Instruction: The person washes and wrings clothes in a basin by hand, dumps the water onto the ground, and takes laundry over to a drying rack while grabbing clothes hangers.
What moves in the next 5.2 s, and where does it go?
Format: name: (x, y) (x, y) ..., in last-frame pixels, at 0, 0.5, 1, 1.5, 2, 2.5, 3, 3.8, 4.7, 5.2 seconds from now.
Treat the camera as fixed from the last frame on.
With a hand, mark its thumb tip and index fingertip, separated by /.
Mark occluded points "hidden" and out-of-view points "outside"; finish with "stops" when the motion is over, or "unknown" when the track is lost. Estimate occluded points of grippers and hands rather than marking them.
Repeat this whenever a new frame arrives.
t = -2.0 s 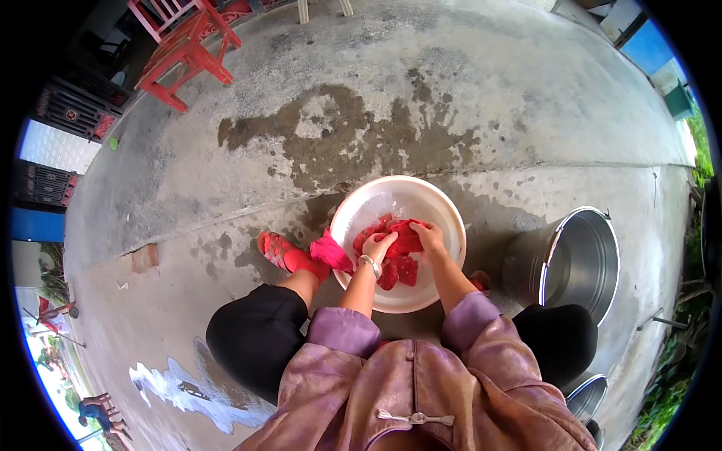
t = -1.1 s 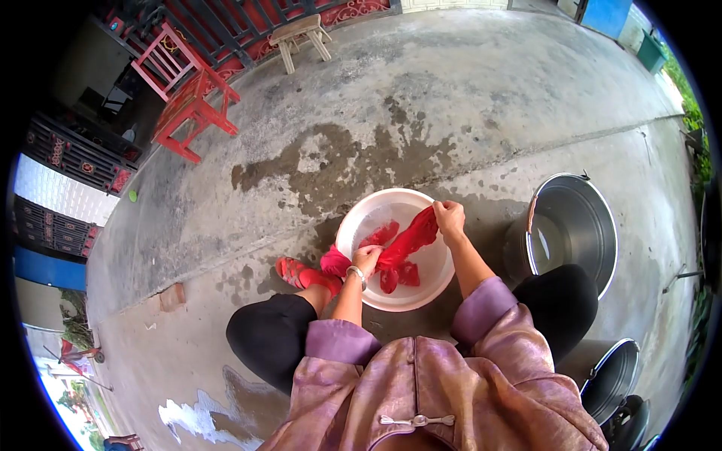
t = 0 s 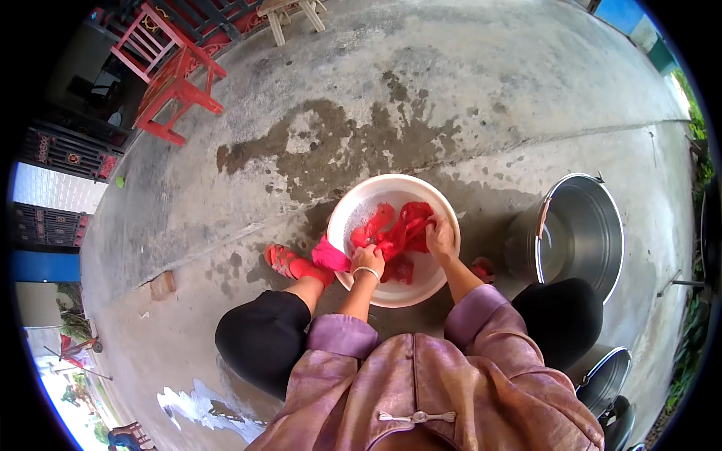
red underwear: (404, 231) (397, 235) (399, 244) (397, 239) (394, 233) (392, 235) (397, 230) (389, 228) (392, 218) (395, 229)
left hand: (378, 249)/(373, 248) (375, 238)/(356, 239) (371, 236)/(370, 240) (378, 239)/(388, 227) (373, 230)/(381, 227) (366, 219)/(363, 217) (390, 215)/(389, 222) (342, 216)/(345, 204) (320, 213)/(322, 208) (325, 216)/(320, 214)
right hand: (430, 223)/(430, 220) (434, 219)/(438, 216) (416, 253)/(418, 250) (416, 237)/(419, 232) (421, 221)/(422, 218) (418, 220)/(427, 209) (409, 214)/(411, 215) (436, 215)/(432, 212) (453, 174)/(448, 174) (432, 173)/(426, 173)

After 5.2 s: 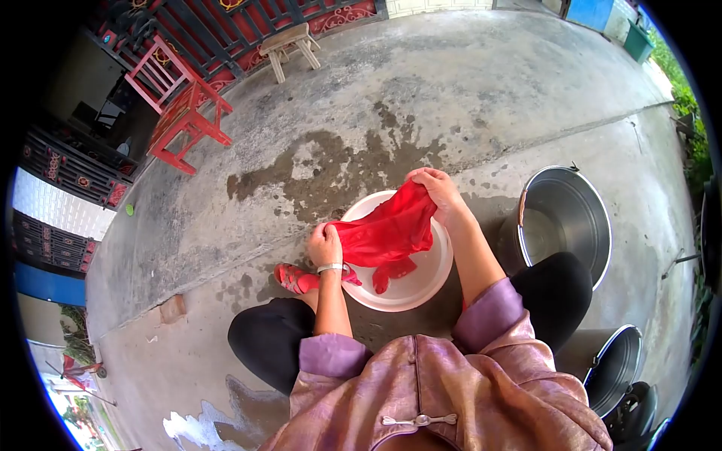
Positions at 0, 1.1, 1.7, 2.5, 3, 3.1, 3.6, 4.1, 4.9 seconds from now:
red underwear: (389, 229) (384, 217) (376, 247) (368, 242) (380, 225) (380, 230) (402, 234) (401, 240) (404, 244)
left hand: (328, 224)/(324, 224) (337, 219)/(342, 210) (337, 239)/(341, 233) (347, 222)/(352, 220) (331, 217)/(338, 214) (335, 220)/(343, 216) (393, 274)/(383, 265) (404, 246)/(403, 239) (393, 260)/(397, 248)
right hand: (415, 177)/(410, 177) (419, 186)/(412, 181) (389, 287)/(383, 285) (381, 252)/(388, 250) (421, 203)/(415, 202) (423, 207)/(422, 204) (428, 194)/(426, 195) (399, 225)/(391, 220) (415, 224)/(408, 219)

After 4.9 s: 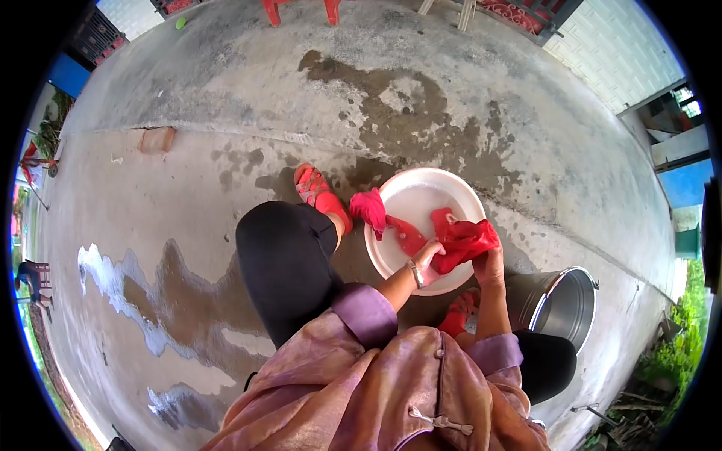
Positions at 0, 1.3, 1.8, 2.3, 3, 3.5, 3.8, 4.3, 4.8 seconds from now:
red underwear: (465, 242) (477, 250) (461, 253) (469, 236) (482, 265) (468, 245) (461, 247) (481, 247) (461, 244)
left hand: (446, 248)/(454, 240) (479, 249)/(484, 261) (467, 270)/(460, 270) (462, 250)/(460, 228) (507, 265)/(494, 266) (468, 260)/(457, 249) (462, 256)/(465, 240) (491, 246)/(486, 249) (458, 253)/(449, 247)
right hand: (492, 236)/(480, 224) (507, 230)/(485, 213) (460, 235)/(459, 233) (486, 218)/(477, 212) (503, 247)/(497, 235) (474, 259)/(475, 249) (460, 268)/(462, 250) (497, 234)/(496, 222) (471, 242)/(474, 240)

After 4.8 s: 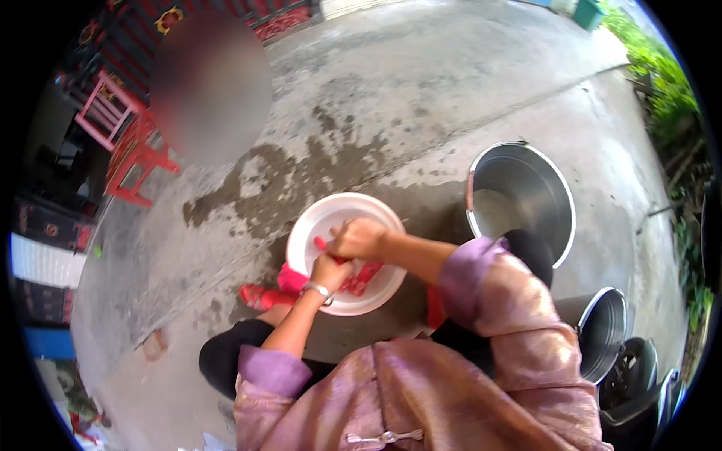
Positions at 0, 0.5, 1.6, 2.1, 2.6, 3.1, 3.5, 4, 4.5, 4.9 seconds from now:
red underwear: (341, 256) (350, 278) (321, 317) (325, 308) stops
pair of red socks: (361, 277) (361, 277) (361, 277) (361, 277) (361, 277) (361, 277) (356, 261) (338, 250) (347, 246) (335, 249)
left hand: (351, 261)/(345, 261) (361, 283)/(348, 278) (318, 321)/(319, 317) (313, 313)/(306, 302) (319, 313)/(310, 302) (304, 306)/(297, 303) (305, 280)/(304, 274) (338, 269)/(340, 265) (348, 261)/(349, 261) (327, 243)/(345, 240)
right hand: (344, 247)/(345, 244) (362, 282)/(360, 273) (327, 310)/(325, 303) (331, 298)/(322, 290) (323, 299)/(319, 287) (337, 284)/(333, 275) (353, 284)/(353, 282) (336, 241)/(337, 239) (369, 242)/(368, 237) (334, 255)/(336, 261)

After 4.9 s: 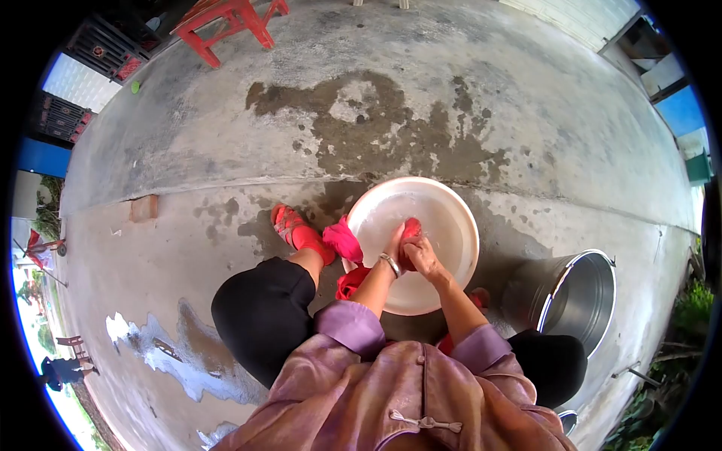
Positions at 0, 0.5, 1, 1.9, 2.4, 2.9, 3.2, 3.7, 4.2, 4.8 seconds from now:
pair of red socks: (411, 240) (438, 258) (429, 238) (418, 260) (413, 240) (410, 240) (421, 254) (414, 255) (417, 253) (410, 251)
left hand: (400, 224)/(419, 232) (429, 242)/(432, 246) (439, 272)/(440, 268) (406, 228)/(412, 236) (392, 228)/(387, 228) (398, 227)/(403, 235) (411, 239)/(414, 247) (410, 248)/(408, 252) (409, 240)/(410, 245) (401, 242)/(406, 247)
right hand: (409, 249)/(406, 254) (440, 227)/(439, 242) (427, 240)/(425, 241) (413, 230)/(416, 248) (426, 253)/(427, 244) (397, 240)/(401, 252) (430, 235)/(430, 244) (408, 249)/(406, 250) (419, 239)/(418, 240) (406, 246)/(409, 248)

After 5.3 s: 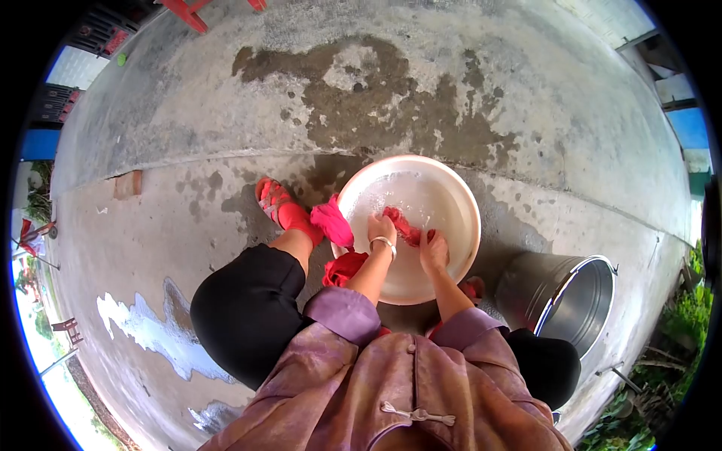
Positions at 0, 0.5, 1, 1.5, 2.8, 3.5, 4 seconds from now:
pair of red socks: (404, 228) (422, 234) (426, 236) (411, 249) (435, 281) (426, 256) (449, 292)
left hand: (384, 215)/(380, 214) (416, 251)/(397, 213) (418, 248)/(411, 242) (409, 225)/(413, 221) (450, 291)/(441, 284) (430, 267)/(423, 257) (469, 297)/(455, 299)
right hand: (424, 231)/(431, 235) (425, 225)/(424, 223) (435, 233)/(437, 225) (413, 271)/(407, 255) (449, 267)/(445, 255) (436, 266)/(432, 244) (467, 275)/(456, 278)

